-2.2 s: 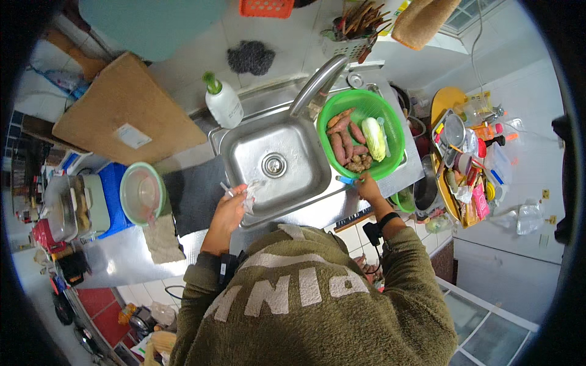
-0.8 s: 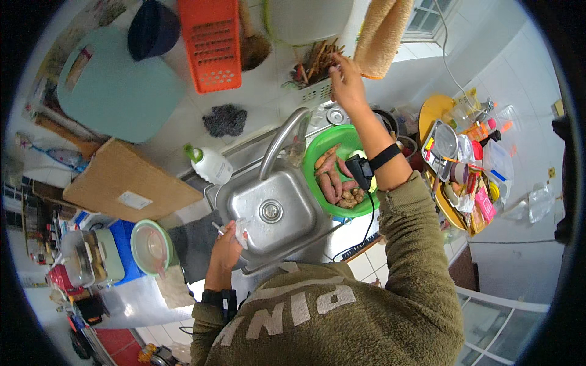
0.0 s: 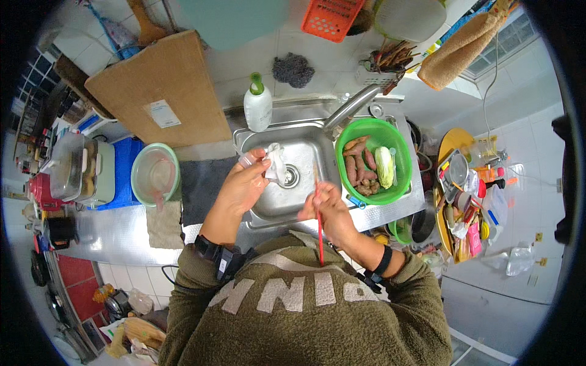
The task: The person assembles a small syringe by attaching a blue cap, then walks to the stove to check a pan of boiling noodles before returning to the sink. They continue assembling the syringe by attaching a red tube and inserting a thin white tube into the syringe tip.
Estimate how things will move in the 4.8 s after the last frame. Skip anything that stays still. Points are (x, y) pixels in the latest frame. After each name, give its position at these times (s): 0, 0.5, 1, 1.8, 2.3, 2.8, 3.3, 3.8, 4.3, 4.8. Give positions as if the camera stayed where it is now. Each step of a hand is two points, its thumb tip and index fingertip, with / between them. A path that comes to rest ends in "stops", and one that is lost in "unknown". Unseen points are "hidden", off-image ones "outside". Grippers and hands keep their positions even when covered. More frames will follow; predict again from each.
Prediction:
clear plastic syringe barrel: (247, 160) (242, 164) (245, 167) (254, 164) (258, 168) (265, 167) (266, 168) (269, 167) (263, 162) (251, 155)
white tissue: (275, 163) (267, 169) (276, 174) (279, 183) (285, 189) (289, 190) (294, 188) (300, 187) (299, 180) (294, 175)
red chopstick with wooden tip: (319, 216) (299, 185) (299, 183) (292, 186) (299, 195) (301, 186) (306, 180) (302, 182) stops
left hand: (264, 162)/(263, 154) (260, 163)/(259, 157) (261, 160)/(275, 158) (277, 155)/(280, 175) (287, 160)/(288, 182) (290, 164)/(289, 182) (290, 166)/(303, 173) (290, 166)/(302, 176) (286, 159)/(299, 171) (276, 151)/(279, 172)
right hand: (318, 195)/(317, 188) (305, 195)/(305, 192) (308, 192)/(305, 195) (299, 195)/(296, 192) (303, 196)/(295, 204) (301, 190)/(294, 202) (306, 188)/(302, 191) (301, 193)/(301, 202) (296, 187)/(298, 195) (300, 186)/(305, 190)

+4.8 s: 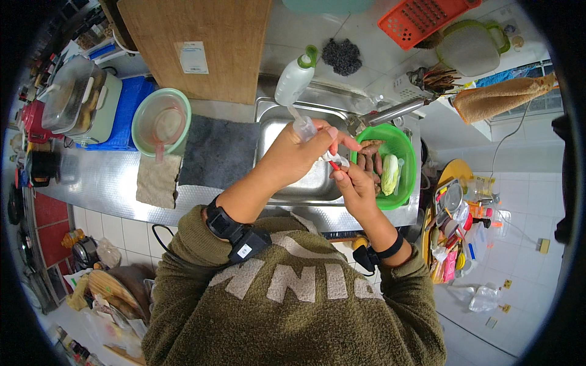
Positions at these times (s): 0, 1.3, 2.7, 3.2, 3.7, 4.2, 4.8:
clear plastic syringe barrel: (304, 127) (281, 113) (300, 125) (308, 114) (314, 121) (320, 122) (321, 126)
white tissue: (336, 160) (334, 143) (346, 139) (342, 153) (335, 164) (333, 162) (325, 171)
red chopstick with wooden tip: (334, 166) (343, 162) (352, 161) (336, 151) (339, 154) (340, 154) (334, 159)
left hand: (334, 131)/(329, 153) (316, 114)/(337, 117) (326, 130)/(331, 118) (329, 107)/(353, 122) (342, 124)/(353, 140) (345, 125)/(351, 143) (347, 131)/(349, 145)
right hand: (334, 172)/(335, 177) (346, 174)/(338, 179) (353, 169)/(340, 175) (345, 166)/(344, 164) (343, 165)/(339, 168) (342, 164)/(332, 170) (337, 164)/(330, 177)

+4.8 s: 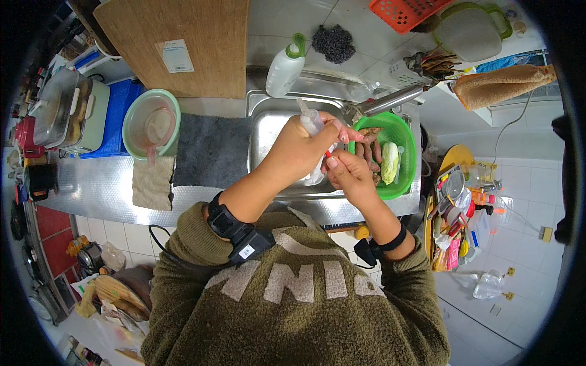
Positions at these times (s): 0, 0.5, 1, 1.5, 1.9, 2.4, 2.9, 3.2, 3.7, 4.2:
clear plastic syringe barrel: (311, 121) (313, 116) (306, 113) (287, 104) (293, 105) (294, 105) (294, 105) (304, 113) (306, 120) (300, 118)
white tissue: (318, 169) (338, 143) (318, 160) (313, 153) (317, 149) (319, 151) (316, 146) (326, 151) (327, 155) (350, 146)
red chopstick with wooden tip: (329, 154) (334, 151) (333, 145) (326, 152) (328, 155) (331, 154) (328, 155) (334, 148) (338, 161) (363, 166)
left hand: (340, 125)/(343, 141) (340, 123)/(339, 140) (334, 118)/(337, 135) (316, 97)/(324, 118) (320, 98)/(329, 119) (323, 100)/(330, 121) (322, 97)/(333, 120) (335, 110)/(342, 130) (338, 121)/(339, 135) (330, 115)/(332, 117)
right hand: (332, 160)/(325, 173) (334, 158)/(327, 168) (333, 154)/(327, 160) (334, 165)/(327, 168) (337, 169)/(328, 175) (344, 170)/(335, 176) (341, 171)/(330, 175) (340, 160)/(330, 166) (341, 168)/(329, 174) (365, 173)/(351, 176)

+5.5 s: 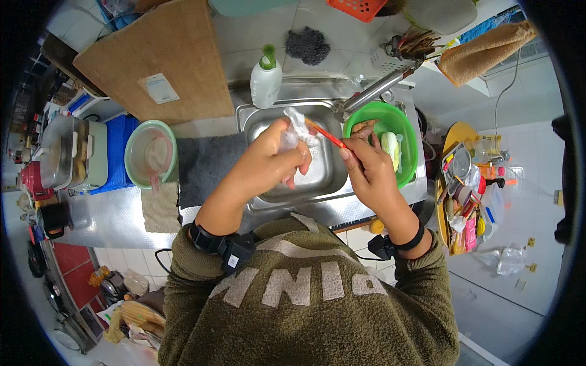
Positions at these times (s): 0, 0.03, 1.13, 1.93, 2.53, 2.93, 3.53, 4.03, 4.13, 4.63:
clear plastic syringe barrel: (287, 140) (287, 139) (279, 135) (277, 154) (284, 154) (279, 141) (293, 148) (271, 132) (275, 130) (287, 123)
white tissue: (301, 126) (302, 126) (304, 131) (287, 120) (283, 115) (304, 136) (319, 137) (311, 144) (313, 148) (314, 136)
red chopstick with wooden tip: (331, 137) (331, 136) (343, 149) (346, 104) (346, 114) (340, 110) (338, 115) (333, 112) (339, 111) (325, 111)
left hand: (300, 157)/(312, 133) (299, 156)/(311, 133) (294, 134)/(295, 142) (290, 152)/(291, 147) (297, 151)/(297, 140) (293, 145)/(298, 132) (314, 144)/(315, 134) (294, 125)/(295, 129) (272, 107)/(280, 121) (263, 103)/(287, 112)
right hand: (344, 150)/(343, 145) (345, 151)/(343, 146) (355, 162)/(354, 160) (330, 137)/(335, 136) (328, 145)/(331, 145) (330, 130)/(332, 134) (326, 131)/(311, 121) (318, 139)/(321, 137) (318, 137)/(322, 137) (310, 140)/(315, 138)

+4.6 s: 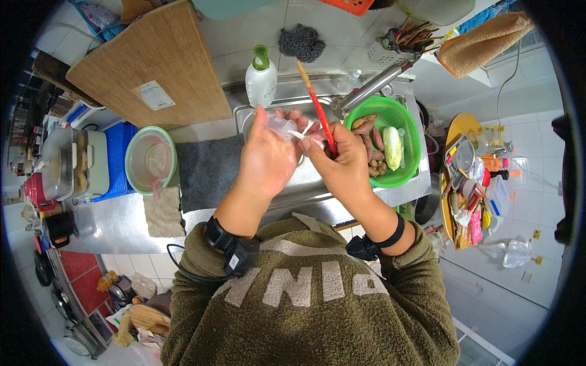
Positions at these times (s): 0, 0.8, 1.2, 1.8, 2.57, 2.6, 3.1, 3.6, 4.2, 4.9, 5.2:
clear plastic syringe barrel: (281, 126) (284, 134) (293, 148) (299, 148) (299, 149) (299, 150) (298, 149) (299, 152) (300, 155) stops
white tissue: (309, 138) (334, 149) (335, 148) (337, 150) (353, 148) (353, 148) (351, 151) (348, 156) (335, 159) (332, 162) (334, 164)
red chopstick with wooden tip: (320, 112) (373, 118) (372, 108) (381, 113) (369, 112) (369, 112) (368, 116) (361, 119) (360, 116) (358, 112) (379, 107)
left hand: (256, 106)/(281, 115) (298, 146)/(302, 125) (300, 160)/(305, 128) (301, 158)/(309, 127) (299, 160)/(313, 125) (299, 160)/(312, 124) (294, 160)/(313, 123) (297, 163)/(313, 126) (294, 167)/(310, 132) (295, 169)/(308, 135) (295, 165)/(303, 141)
right hand: (306, 143)/(311, 140) (342, 140)/(344, 136) (335, 148)/(338, 135) (337, 146)/(341, 137) (334, 153)/(343, 147) (334, 153)/(343, 147) (336, 155)/(342, 149) (334, 158)/(339, 150) (340, 161)/(341, 142) (335, 155)/(338, 148) (341, 148)/(343, 144)

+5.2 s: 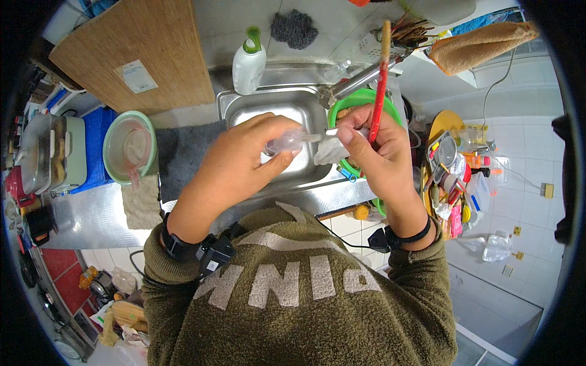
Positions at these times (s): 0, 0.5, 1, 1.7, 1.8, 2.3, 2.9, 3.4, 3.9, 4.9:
clear plastic syringe barrel: (289, 142) (275, 125) (231, 130) (238, 143) (243, 143) (252, 144) (234, 100) (221, 115) (245, 99) (270, 92)
white tissue: (331, 149) (302, 151) (247, 136) (258, 162) (260, 161) (278, 158) (273, 140) (292, 144) (298, 110) (314, 104)
red chopstick with wooden tip: (380, 94) (333, 109) (318, 150) (326, 166) (327, 166) (324, 163) hidden hidden hidden hidden
left hand: (288, 150)/(297, 125) (299, 131)/(293, 120) (250, 132)/(249, 132) (257, 147)/(255, 146) (262, 149)/(259, 148) (273, 148)/(270, 146) (273, 102)/(259, 102) (267, 111)/(268, 92) (274, 106)/(274, 105) (307, 100)/(305, 102)
right hand: (339, 134)/(341, 129) (307, 127)/(308, 130) (324, 163)/(323, 160) (336, 178)/(336, 173) (337, 177)/(337, 173) (332, 170)/(330, 163) (283, 105)/(267, 108) (275, 113)/(273, 115) (293, 114)/(296, 109) (323, 113)/(329, 111)

